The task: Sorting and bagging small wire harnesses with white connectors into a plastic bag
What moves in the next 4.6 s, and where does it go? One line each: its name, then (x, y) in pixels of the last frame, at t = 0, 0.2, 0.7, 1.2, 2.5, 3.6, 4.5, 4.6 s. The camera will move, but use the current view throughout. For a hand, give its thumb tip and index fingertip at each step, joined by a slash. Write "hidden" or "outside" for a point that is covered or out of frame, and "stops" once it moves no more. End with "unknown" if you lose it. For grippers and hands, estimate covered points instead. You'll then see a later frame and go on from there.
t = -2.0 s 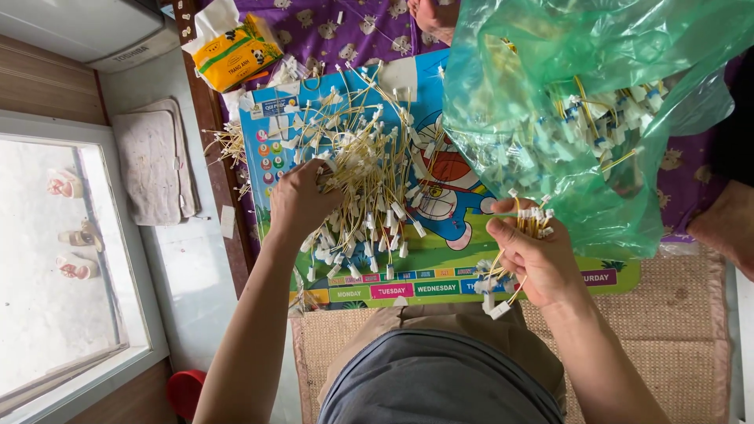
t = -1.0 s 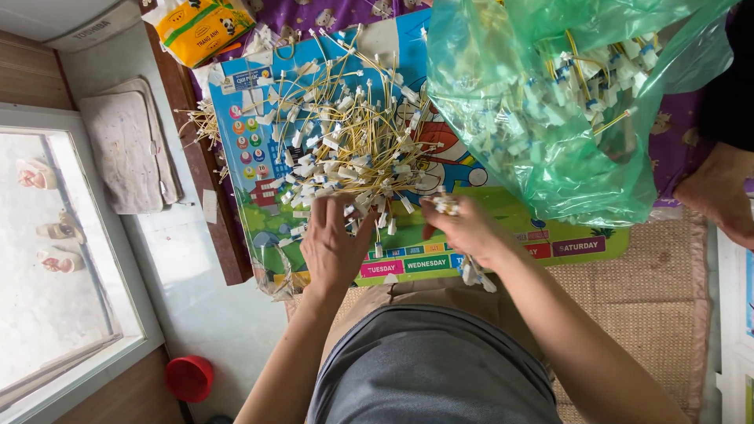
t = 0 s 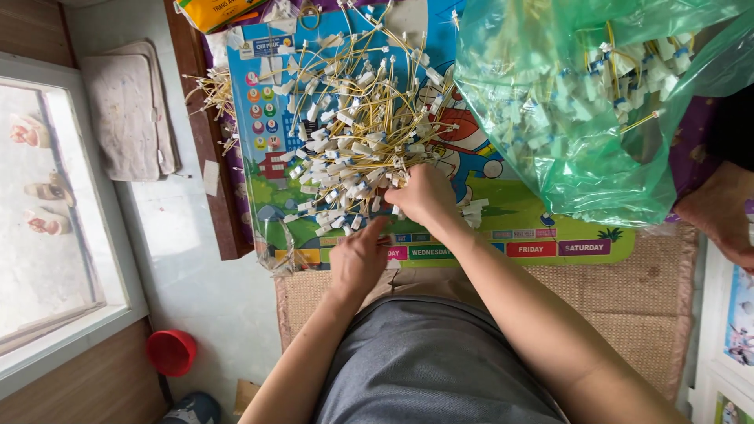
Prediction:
pile of yellow wire harnesses: (359, 130) (357, 130) (355, 128) (374, 125) stops
thick bundle of yellow wire harnesses: (434, 198) (424, 194) (423, 192) (504, 239) (507, 234) (490, 249) (497, 249) (498, 249)
white connector with multicolored wires: hidden (379, 231) (410, 237) (443, 243) hidden (427, 252) (448, 239) (449, 240)
left hand: (389, 242)/(388, 222) (366, 229)/(370, 202) (410, 240)/(419, 206) (436, 231)/(462, 198) (413, 199)/(426, 200) (443, 236)/(447, 233) (444, 238)/(457, 223) (454, 241)/(464, 225)
right hand: (390, 195)/(411, 196) (390, 183)/(417, 176) (379, 194)/(402, 179) (478, 249)/(485, 252) (469, 214)/(465, 209) (452, 234)/(451, 226) (452, 238)/(452, 238) (450, 237)/(450, 237)

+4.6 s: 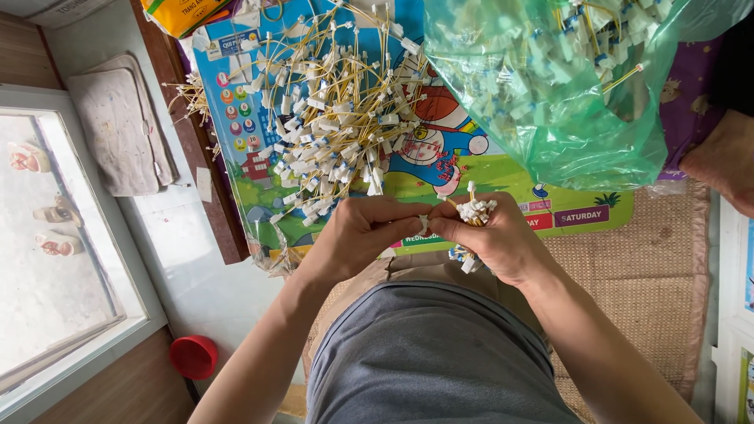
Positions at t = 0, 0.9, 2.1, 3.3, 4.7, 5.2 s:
thick bundle of yellow wire harnesses: (474, 228) (483, 219) (486, 227) (471, 222) (494, 245) (492, 246)
white connector with multicolored wires: (422, 225) (353, 170) (411, 189) (410, 221) (400, 205) (429, 232)
left hand: (427, 225)/(436, 207) (369, 182)/(372, 183) (395, 190)/(403, 187) (418, 208)/(418, 201) (400, 206)/(404, 186) (425, 235)/(426, 222)
right hand: (424, 222)/(424, 222) (468, 166)/(457, 157) (452, 207)/(454, 207) (432, 201)/(424, 191) (445, 231)/(442, 231) (440, 226)/(433, 225)

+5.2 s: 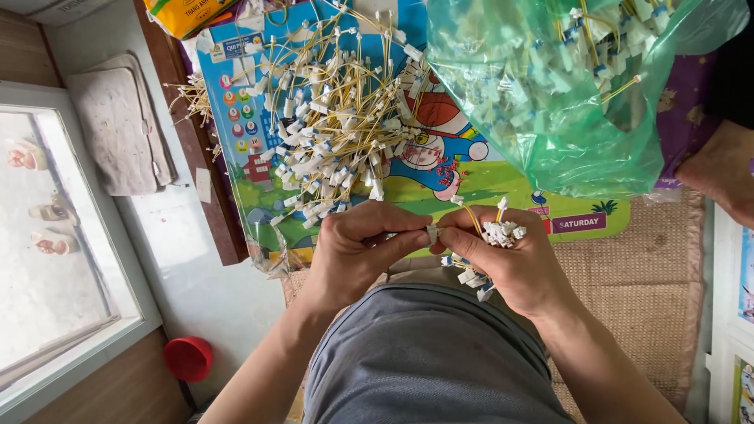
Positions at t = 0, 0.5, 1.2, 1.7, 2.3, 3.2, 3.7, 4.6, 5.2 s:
green plastic bag: (557, 85) (557, 85) (557, 85) (557, 85) (557, 85) (556, 35) (546, 71) stops
thick bundle of yellow wire harnesses: (491, 250) (504, 261) outside (474, 407) (537, 247) (574, 7) hidden hidden hidden
white connector with multicolored wires: (430, 236) (432, 276) outside outside (421, 192) (362, 149) (343, 135) (302, 150) (360, 180)
small bunch of yellow wire harnesses: hidden hidden hidden hidden hidden hidden hidden (341, 133) (442, 168)
left hand: (426, 238)/(427, 225) (440, 292)/(433, 243) outside outside (450, 205)/(435, 170) outside (328, 133)/(344, 127) (299, 152)/(304, 141) (374, 178)/(381, 176)
right hand: (441, 230)/(434, 228) (449, 269)/(439, 251) outside/(390, 421) (426, 399)/(409, 384) (581, 167)/(504, 165) outside (513, 17)/outside (357, 141)/(353, 131) (471, 181)/(466, 169)

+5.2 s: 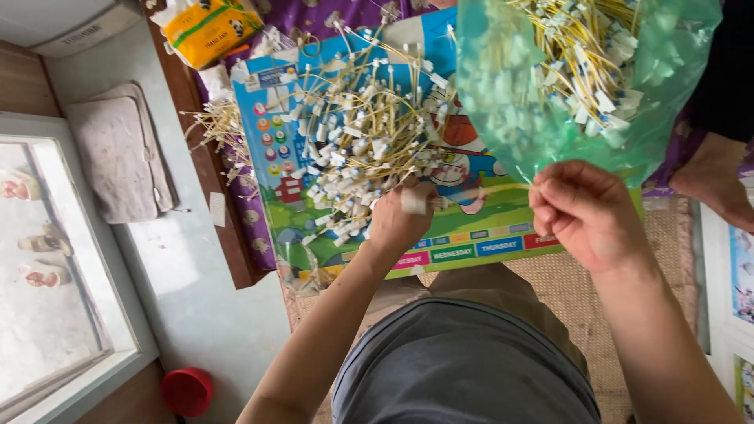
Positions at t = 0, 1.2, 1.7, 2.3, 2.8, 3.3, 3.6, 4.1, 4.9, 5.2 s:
white connector with multicolored wires: (413, 203) (467, 243) (478, 261) (482, 248) (407, 176) (458, 219) (478, 216) (445, 220) (485, 228) (483, 250)
small bunch of yellow wire harnesses: (518, 183) (489, 240) (496, 247) (494, 247) (498, 228) (508, 219) (542, 261) (540, 253) (529, 246) (528, 246)
left hand: (428, 200)/(433, 198) (459, 241)/(480, 226) (483, 240)/(487, 235) (481, 251)/(487, 233) (412, 186)/(404, 171) (452, 213)/(466, 203) (467, 217)/(475, 211) (433, 214)/(439, 213) (490, 228)/(484, 218) (486, 232)/(496, 224)
right hand: (548, 192)/(542, 182) (483, 232)/(473, 232) (489, 236)/(482, 239) (488, 241)/(477, 242) (505, 215)/(507, 222) (469, 211)/(466, 203) (513, 245)/(514, 237) (502, 237)/(498, 235) (485, 228)/(481, 221) (486, 220)/(478, 217)

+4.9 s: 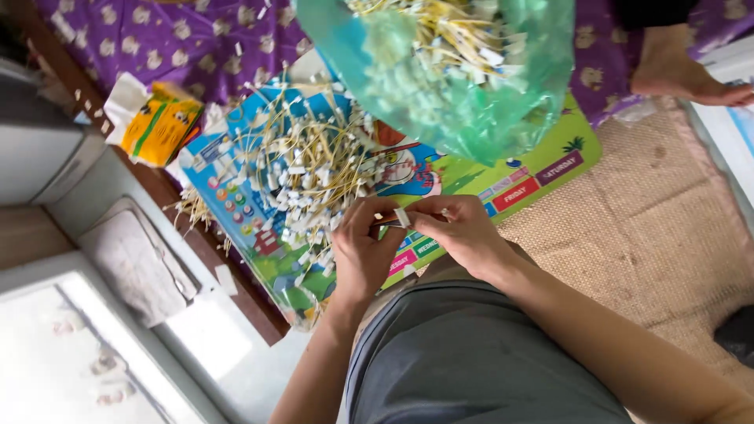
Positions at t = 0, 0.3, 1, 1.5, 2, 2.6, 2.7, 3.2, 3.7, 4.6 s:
white connector with multicolored wires: (399, 218) (396, 242) (392, 247) (384, 255) (400, 234) (383, 195) (380, 196) (400, 222) (413, 185) (415, 205)
small bunch of yellow wire harnesses: (448, 221) (443, 222) (447, 232) (445, 231) (441, 232) (468, 198) (477, 207) (472, 221) (470, 221) (459, 236)
left hand: (405, 216)/(395, 209) (395, 223)/(399, 214) (389, 232)/(395, 224) (408, 278)/(402, 215) (402, 236)/(400, 222) (373, 197)/(380, 193) (373, 200)/(376, 189) (396, 230)/(406, 224) (399, 187)/(403, 182) (417, 205)/(418, 194)
right hand: (400, 217)/(397, 211) (396, 211)/(390, 210) (407, 227)/(399, 226) (407, 224)/(399, 227) (410, 227)/(406, 231) (460, 183)/(465, 184) (456, 172)/(453, 169) (432, 209)/(430, 206) (430, 199)/(427, 202) (428, 200)/(420, 204)

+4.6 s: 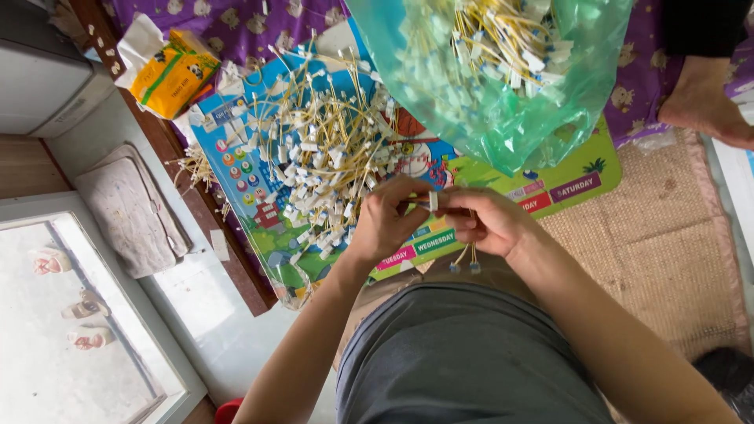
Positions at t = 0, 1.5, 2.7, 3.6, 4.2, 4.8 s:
white connector with multicolored wires: (430, 201) (423, 220) (426, 208) (426, 202) (426, 197) (415, 210)
small bunch of yellow wire harnesses: (469, 238) (477, 218) (475, 213) (482, 229) (467, 240) (481, 224)
left hand: (432, 202)/(435, 190) (426, 222)/(430, 205) (420, 205)/(429, 197) (402, 158)/(409, 139) (416, 200)/(426, 191) (418, 209)/(429, 198)
right hand: (443, 198)/(433, 201) (429, 209)/(420, 211) (454, 153)/(442, 174) (442, 198)/(440, 194) (437, 196)/(426, 197) (435, 210)/(430, 179)

